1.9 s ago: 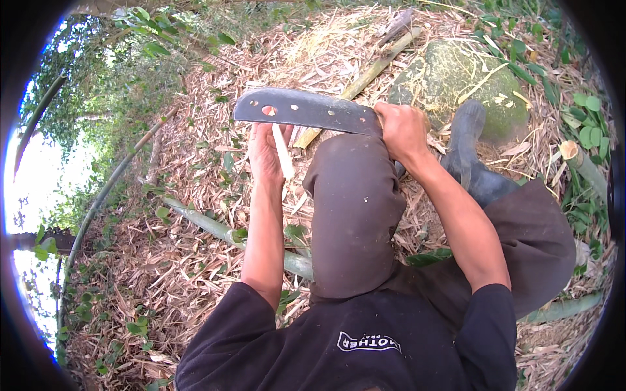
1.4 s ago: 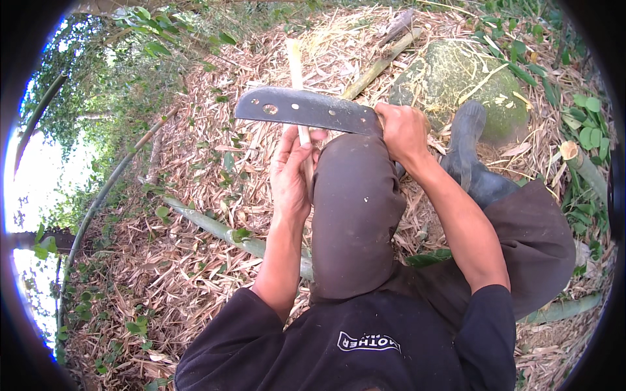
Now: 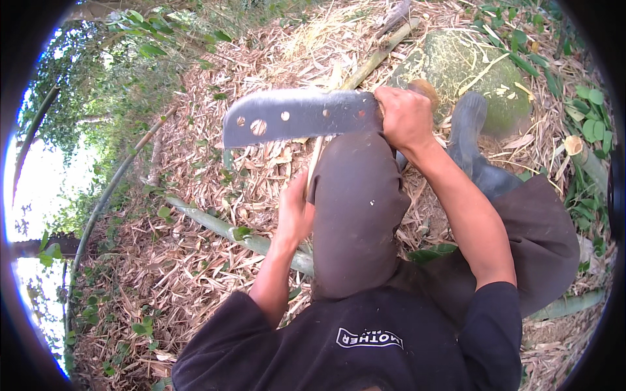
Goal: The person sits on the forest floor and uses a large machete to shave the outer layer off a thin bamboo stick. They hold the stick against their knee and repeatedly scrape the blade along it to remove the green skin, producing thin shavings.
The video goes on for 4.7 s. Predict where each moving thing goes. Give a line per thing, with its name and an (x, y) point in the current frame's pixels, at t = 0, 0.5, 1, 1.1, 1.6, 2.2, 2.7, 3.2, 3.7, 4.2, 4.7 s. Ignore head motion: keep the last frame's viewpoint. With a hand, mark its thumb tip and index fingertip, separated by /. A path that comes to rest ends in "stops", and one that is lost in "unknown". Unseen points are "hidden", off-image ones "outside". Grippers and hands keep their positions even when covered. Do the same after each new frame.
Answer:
thin bamboo stick: (319, 145) (307, 84) (327, 87) (320, 145) (313, 79) (329, 70) (303, 163) (331, 60) (312, 180) (319, 67) (326, 85)
left hand: (317, 186)/(322, 173) (300, 136)/(304, 123) (316, 153)/(316, 132) (313, 200)/(315, 180) (303, 127)/(311, 121) (312, 124)/(314, 117) (292, 219)/(310, 216) (327, 104)/(330, 103) (310, 197)/(321, 196) (323, 118)/(320, 107) (315, 156)/(317, 149)

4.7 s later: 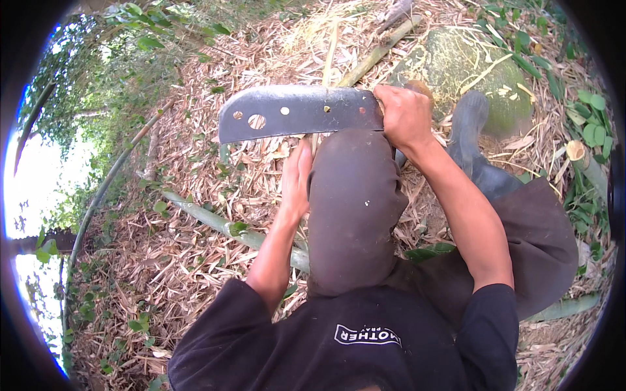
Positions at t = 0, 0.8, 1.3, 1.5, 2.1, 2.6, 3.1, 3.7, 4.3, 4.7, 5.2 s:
large machete with holes in blade: (322, 109) (314, 117) (312, 114) (303, 121) (325, 115) (309, 122) (333, 121) (331, 119) (331, 115) (343, 113) (334, 112)
thin bamboo stick: (327, 80) (329, 58) (310, 181) (296, 86) (316, 144) (315, 65) (310, 134) (315, 69) (318, 79) (318, 73) (300, 133)
left hand: (313, 153)/(316, 146) (332, 117)/(325, 107) (297, 241)/(302, 237) (299, 162)/(302, 160) (300, 206)/(307, 211) (314, 115)/(313, 111) (308, 221)/(304, 215) (321, 121)/(315, 104) (302, 174)/(309, 171) (307, 147)/(308, 150) (296, 187)/(299, 187)

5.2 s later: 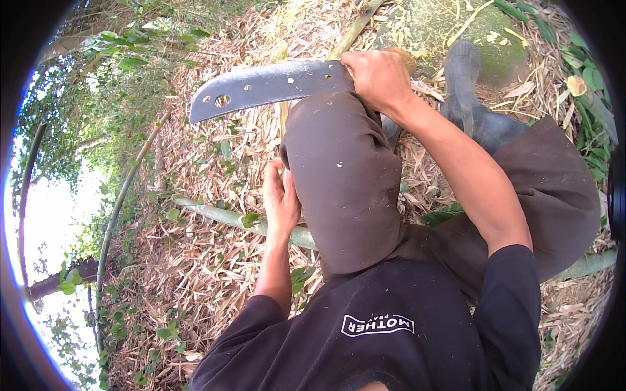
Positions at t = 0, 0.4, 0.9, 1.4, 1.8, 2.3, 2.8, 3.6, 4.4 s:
large machete with holes in blade: (297, 78) (301, 79) (326, 81) (427, 57) (434, 73) (440, 89) stops
thin bamboo stick: (284, 112) (285, 110) (282, 130) (199, 7) outside outside outside outside (439, 14)
left hand: (289, 166)/(294, 166) (296, 151)/(293, 146) (284, 189)/(287, 189) (224, 68)/(229, 51) outside (379, 12)/(387, 17) (393, 34)/(403, 36) (396, 36)/(406, 38) (407, 51)/(402, 40)
right hand: (353, 68)/(350, 66) (356, 66)/(351, 63) (343, 91)/(363, 95) (417, 74)/(427, 85) (418, 93)/(436, 96) (455, 59)/(467, 67) outside outside outside

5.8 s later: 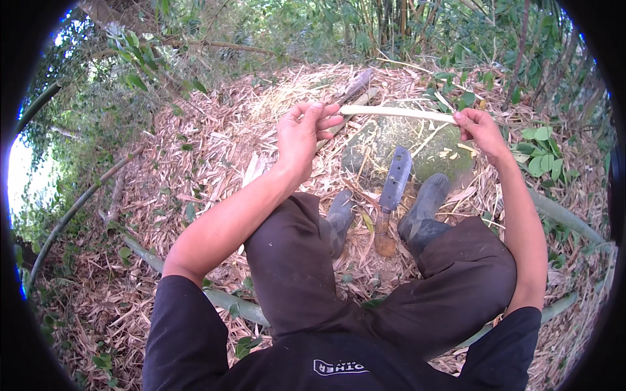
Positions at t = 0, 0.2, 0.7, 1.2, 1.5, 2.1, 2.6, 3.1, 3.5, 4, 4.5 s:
thin bamboo stick: (393, 111) (405, 89) (346, 125) (338, 125) (334, 126) (339, 120) (348, 129) (344, 127) (328, 118) (339, 122) (343, 130)
left hand: (318, 105)/(324, 108) (312, 116)/(319, 117) (333, 111)/(338, 110) (328, 108)/(332, 114) (316, 107)/(322, 109) (334, 108)/(334, 110) (342, 112)/(336, 114) (338, 108)/(329, 114) (318, 99)/(310, 106) (331, 103)/(323, 109) (338, 107)/(329, 112)
right hand: (454, 112)/(457, 126) (456, 105)/(462, 125) (383, 164)/(406, 181) (376, 179)/(381, 188) (381, 170)/(376, 176) (375, 161)/(377, 153) (376, 164)/(378, 162) (383, 153)/(386, 155) (403, 133)/(405, 142) (371, 149)/(370, 149) (371, 154)/(375, 158)

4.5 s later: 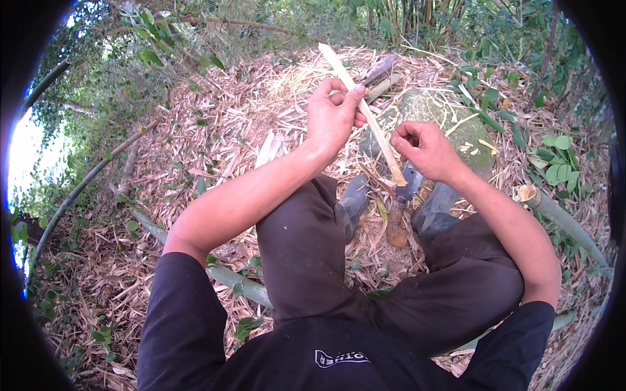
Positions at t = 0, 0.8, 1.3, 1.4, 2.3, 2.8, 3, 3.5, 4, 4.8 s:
large machete with holes in blade: (406, 190) (406, 190) (406, 190) (406, 190) (408, 185) (386, 150) (321, 155) (307, 162) (300, 165) (311, 161)
thin bamboo stick: (367, 111) (351, 110) (358, 106) (357, 106) (284, 127) (297, 148) (310, 126) (314, 123) (307, 127) (284, 132)
left hand: (364, 87)/(354, 92) (342, 84)/(331, 92) (345, 81)/(337, 88) (344, 82)/(339, 85) (280, 157)/(279, 135) (287, 171)/(294, 152) (295, 172)/(305, 165) (304, 176)/(301, 157) (305, 177)/(300, 154) (269, 160)/(281, 163)
right hand: (395, 140)/(397, 144) (391, 151)/(390, 161) (398, 157)/(383, 164) (399, 158)/(382, 164) (389, 213)/(407, 203) (377, 176)/(384, 177) (344, 166)/(360, 163) (342, 159)/(349, 157) (336, 159)/(346, 156) (334, 163)/(352, 153)

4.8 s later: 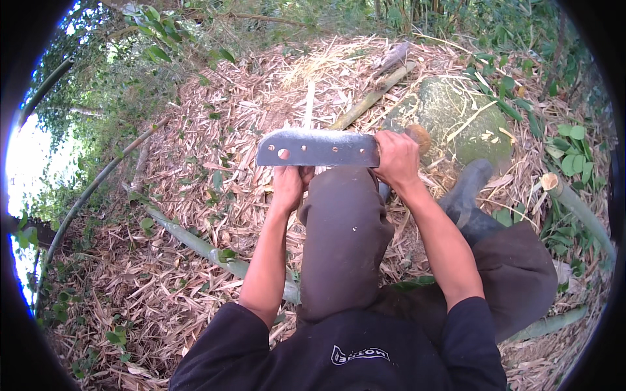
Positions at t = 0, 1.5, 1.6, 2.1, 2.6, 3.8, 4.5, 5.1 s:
thin bamboo stick: (308, 119) (316, 117) (317, 118) (305, 242) (314, 114) (308, 117) (309, 122) (296, 120)
left hand: (293, 149)/(305, 151) (334, 164)/(316, 150) (333, 168)/(315, 154) (302, 237)/(308, 222) (306, 150)/(312, 151) (295, 159)/(303, 153) (298, 170)/(299, 164) (289, 171)/(300, 173)
right hand: (361, 151)/(379, 141) (363, 146)/(384, 136) (364, 146)/(384, 136) (376, 144)/(392, 140) (363, 144)/(383, 139) (363, 143)/(382, 140) (369, 138)/(383, 134) (363, 144)/(382, 142)

